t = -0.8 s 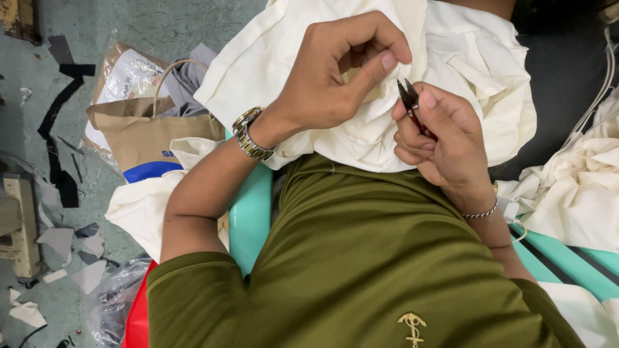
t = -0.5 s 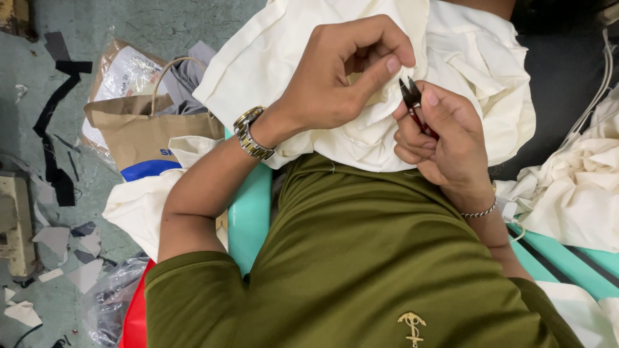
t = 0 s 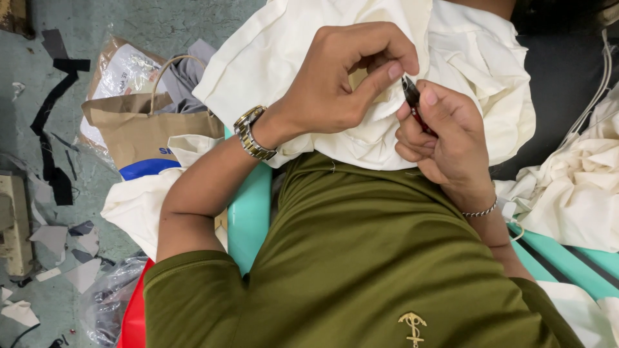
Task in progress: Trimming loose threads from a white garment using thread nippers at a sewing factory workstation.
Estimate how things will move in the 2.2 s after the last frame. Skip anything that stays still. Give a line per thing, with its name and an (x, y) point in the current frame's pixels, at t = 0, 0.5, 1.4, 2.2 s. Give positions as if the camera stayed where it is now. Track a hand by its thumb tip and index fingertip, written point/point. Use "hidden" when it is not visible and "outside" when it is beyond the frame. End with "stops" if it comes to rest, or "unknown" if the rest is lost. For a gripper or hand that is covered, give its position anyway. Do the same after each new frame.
black thread nippers: (414, 99) (422, 101) hidden (434, 94)
left hand: (400, 62)/(409, 75) (402, 58)/(411, 62) (413, 70)/(413, 60) (415, 78)/(415, 62)
right hand: (426, 89)/(404, 118) (437, 94)/(410, 114) (463, 97)/(427, 101) (441, 96)/(420, 116)

